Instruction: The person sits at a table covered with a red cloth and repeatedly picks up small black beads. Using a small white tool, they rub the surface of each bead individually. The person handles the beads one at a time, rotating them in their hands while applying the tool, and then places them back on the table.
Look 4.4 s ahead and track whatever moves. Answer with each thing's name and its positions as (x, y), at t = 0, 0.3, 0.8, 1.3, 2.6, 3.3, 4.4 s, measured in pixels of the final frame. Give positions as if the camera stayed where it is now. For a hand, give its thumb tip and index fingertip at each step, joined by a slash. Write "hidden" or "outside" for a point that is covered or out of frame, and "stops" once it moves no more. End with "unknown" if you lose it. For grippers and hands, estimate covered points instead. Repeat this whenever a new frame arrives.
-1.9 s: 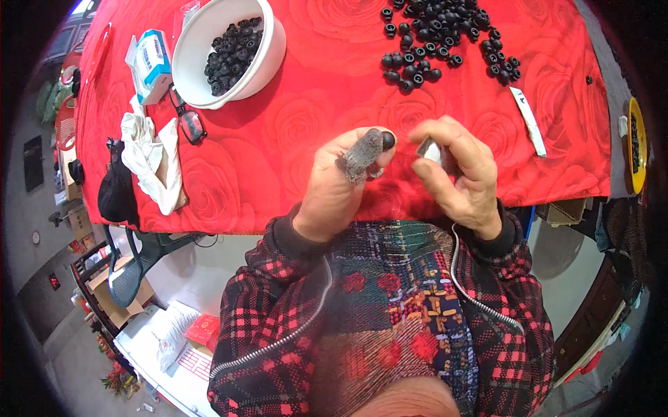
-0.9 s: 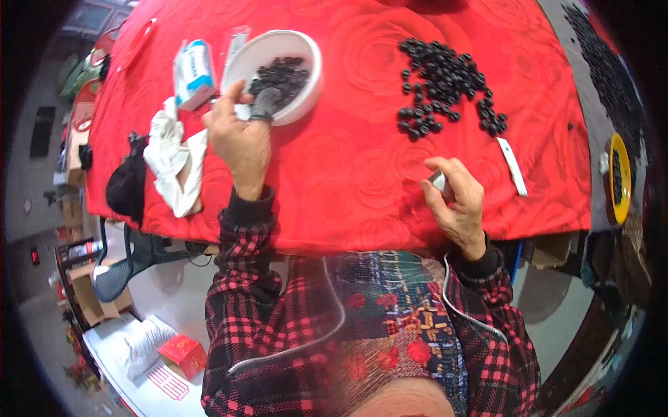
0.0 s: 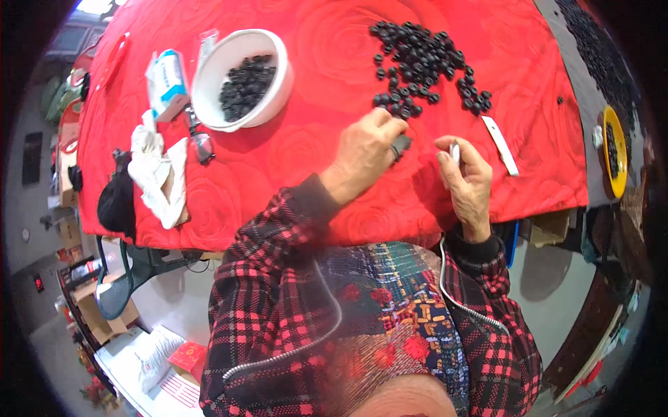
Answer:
small blade with white wrapped handle: (455, 154) (446, 160) (443, 160) (436, 153) (394, 156) (396, 158) (408, 212)
black bead: (405, 140) (301, 84) hidden hidden hidden hidden hidden
black bead: hidden hidden (389, 121) (383, 135) (379, 166) (382, 166) (369, 155)
left hand: (405, 142)/(402, 129) (293, 95)/(294, 73) (381, 126)/(383, 111) (383, 144)/(387, 128) (375, 176)/(383, 153) (372, 171)/(384, 156) (349, 157)/(367, 146)
right hand: (439, 154)/(439, 144) (431, 159)/(433, 149) (427, 161)/(431, 148) (429, 163)/(426, 151) (396, 165)/(393, 149) (399, 166)/(393, 155) (403, 214)/(390, 204)

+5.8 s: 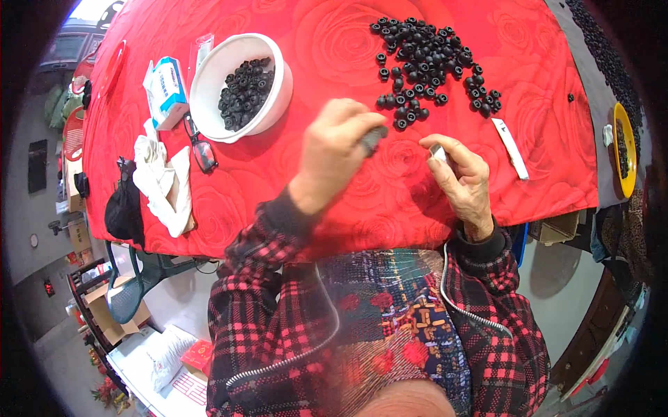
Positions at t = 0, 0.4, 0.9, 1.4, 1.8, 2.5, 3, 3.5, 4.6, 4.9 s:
small blade with white wrapped handle: (437, 153) (437, 153) (414, 160) (406, 158) (406, 158) (406, 161) (423, 179) (399, 191) (413, 162) (425, 160)
black bead: hidden (403, 119) (389, 164) (388, 166) (389, 166) (391, 169) (372, 164) (390, 176) hidden hidden
black bead: hidden hidden (373, 100) (373, 100) (373, 100) (373, 100) (373, 100) (373, 100) (382, 97) (388, 125)
left hand: (372, 131)/(376, 117) (400, 132)/(401, 114) (386, 176)/(388, 153) (385, 178)/(390, 155) (387, 180)/(392, 156) (382, 176)/(394, 161) (358, 167)/(377, 155) (385, 192)/(392, 162) (375, 102)/(379, 88) (383, 130)/(390, 123)
right hand: (428, 163)/(425, 144) (429, 160)/(424, 143) (416, 169)/(409, 153) (410, 165)/(402, 154) (411, 164)/(403, 155) (410, 168)/(402, 161) (415, 192)/(403, 177) (396, 191)/(391, 163) (411, 165)/(411, 146) (411, 168)/(413, 143)

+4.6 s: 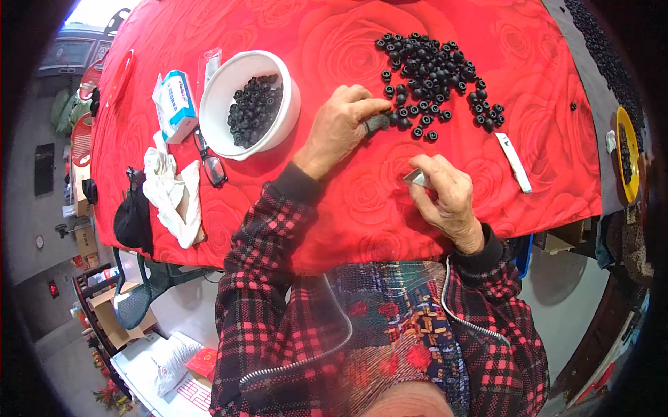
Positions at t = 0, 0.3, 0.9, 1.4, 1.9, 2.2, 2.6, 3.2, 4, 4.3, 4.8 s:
small blade with white wrapped handle: (417, 178) (429, 176) (414, 213) (413, 222) (409, 234) (417, 233) (414, 233) (418, 190) (413, 189) stops
black bead: (387, 114) (393, 143) (394, 213) (395, 221) (395, 204) (397, 200) stops
left hand: (381, 119)/(384, 105) (388, 148)/(394, 140) (388, 214)/(392, 216) (383, 219)/(392, 218) (390, 212)/(399, 197) (392, 214)/(401, 195) (391, 210)/(399, 191) (390, 208)/(401, 188) (385, 206)/(401, 188) stops
right hand: (416, 181)/(416, 163) (415, 184)/(417, 160) (392, 224)/(394, 201) (393, 229)/(388, 207) (401, 217)/(398, 194) (407, 215)/(407, 193) (405, 219)/(405, 193) (422, 195)/(414, 182) (416, 196)/(410, 184) stops

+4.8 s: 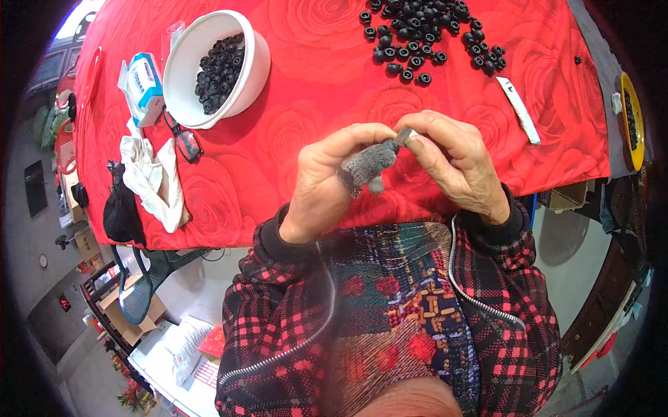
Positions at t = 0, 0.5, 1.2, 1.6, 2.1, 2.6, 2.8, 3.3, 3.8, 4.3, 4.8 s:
small blade with white wrapped handle: (405, 136) (404, 136) (402, 136) (409, 153) (402, 129) (401, 130) (400, 129) (400, 133) (409, 131) (418, 179) (426, 185)
black bead: (391, 146) (391, 147) (389, 147) (375, 131) (385, 139) (385, 138) (385, 138) (385, 139) (387, 134) (392, 174) (385, 148)
left hand: (377, 155)/(392, 135) (378, 152)/(389, 135) (373, 149)/(389, 138) (365, 142)/(376, 122) (368, 144)/(387, 128) (370, 142)/(386, 127) (370, 141)/(386, 126) (370, 139)/(384, 127) (375, 146)/(378, 125) (376, 171)/(394, 167) (371, 159)/(385, 137)
right hand: (411, 141)/(404, 133) (411, 140)/(404, 132) (409, 139)/(403, 136) (412, 156)/(406, 148) (406, 134)/(400, 126) (405, 135)/(400, 127) (405, 135)/(400, 126) (404, 145)/(399, 137) (387, 145)/(385, 124) (400, 185)/(386, 160) (407, 173)/(401, 149)

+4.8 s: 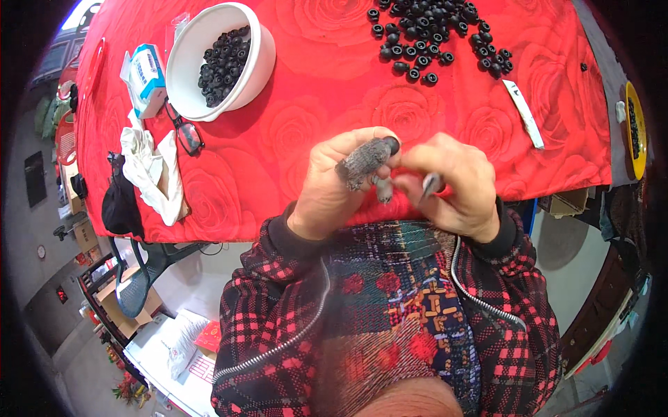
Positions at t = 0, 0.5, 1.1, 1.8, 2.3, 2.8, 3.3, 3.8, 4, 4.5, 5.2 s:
small blade with white wrapped handle: (431, 186) (408, 136) (407, 137) (406, 136) (419, 165) (401, 132) (397, 183) (393, 164) (395, 176) (437, 118) (449, 121)
black bead: (390, 146) (394, 150) (395, 151) (394, 148) (386, 139) (390, 145) (380, 135) (380, 142) (369, 144) hidden hidden
left hand: (375, 157)/(391, 135) (374, 150)/(394, 137) (375, 149)/(392, 134) (377, 149)/(393, 135) (366, 136)/(385, 132) (376, 166)/(388, 131) (363, 139)/(381, 130) (358, 143)/(382, 143) (336, 142)/(357, 133) (214, 74)/(205, 56) (381, 80)/(388, 75)
right hand: (411, 173)/(407, 148) (416, 142)/(405, 129) (416, 142)/(406, 132) (415, 140)/(405, 132) (420, 165)/(412, 164) (409, 135)/(402, 131) (408, 188)/(405, 181) (393, 162)/(390, 134) (389, 165)/(392, 143) (431, 118)/(435, 102) (431, 121)/(437, 104)

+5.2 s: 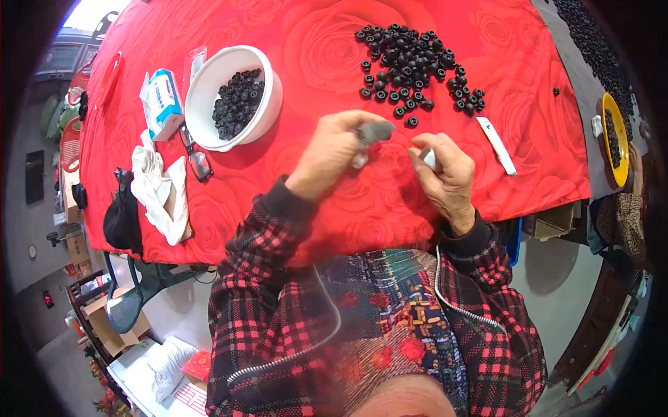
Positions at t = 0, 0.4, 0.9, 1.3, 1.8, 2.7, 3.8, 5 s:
small blade with white wrapped handle: (428, 157) (409, 189) (414, 218) (416, 215) (398, 192) (395, 187) (389, 190) (391, 177)
black bead: (387, 133) (380, 183) (381, 201) (381, 203) (385, 205) (386, 197) (375, 182) (377, 187)
left hand: (371, 124)/(377, 119) (353, 176)/(377, 175) (368, 204)/(384, 197) (368, 213)/(383, 195) (366, 207)/(386, 192) (366, 197)/(386, 188) (361, 179)/(377, 183) (360, 190)/(377, 176)
right hand: (413, 158)/(417, 143) (383, 194)/(384, 174) (381, 212)/(383, 196) (403, 227)/(400, 197) (403, 198)/(394, 190) (400, 190)/(396, 185) (382, 198)/(378, 170) (394, 183)/(390, 172)

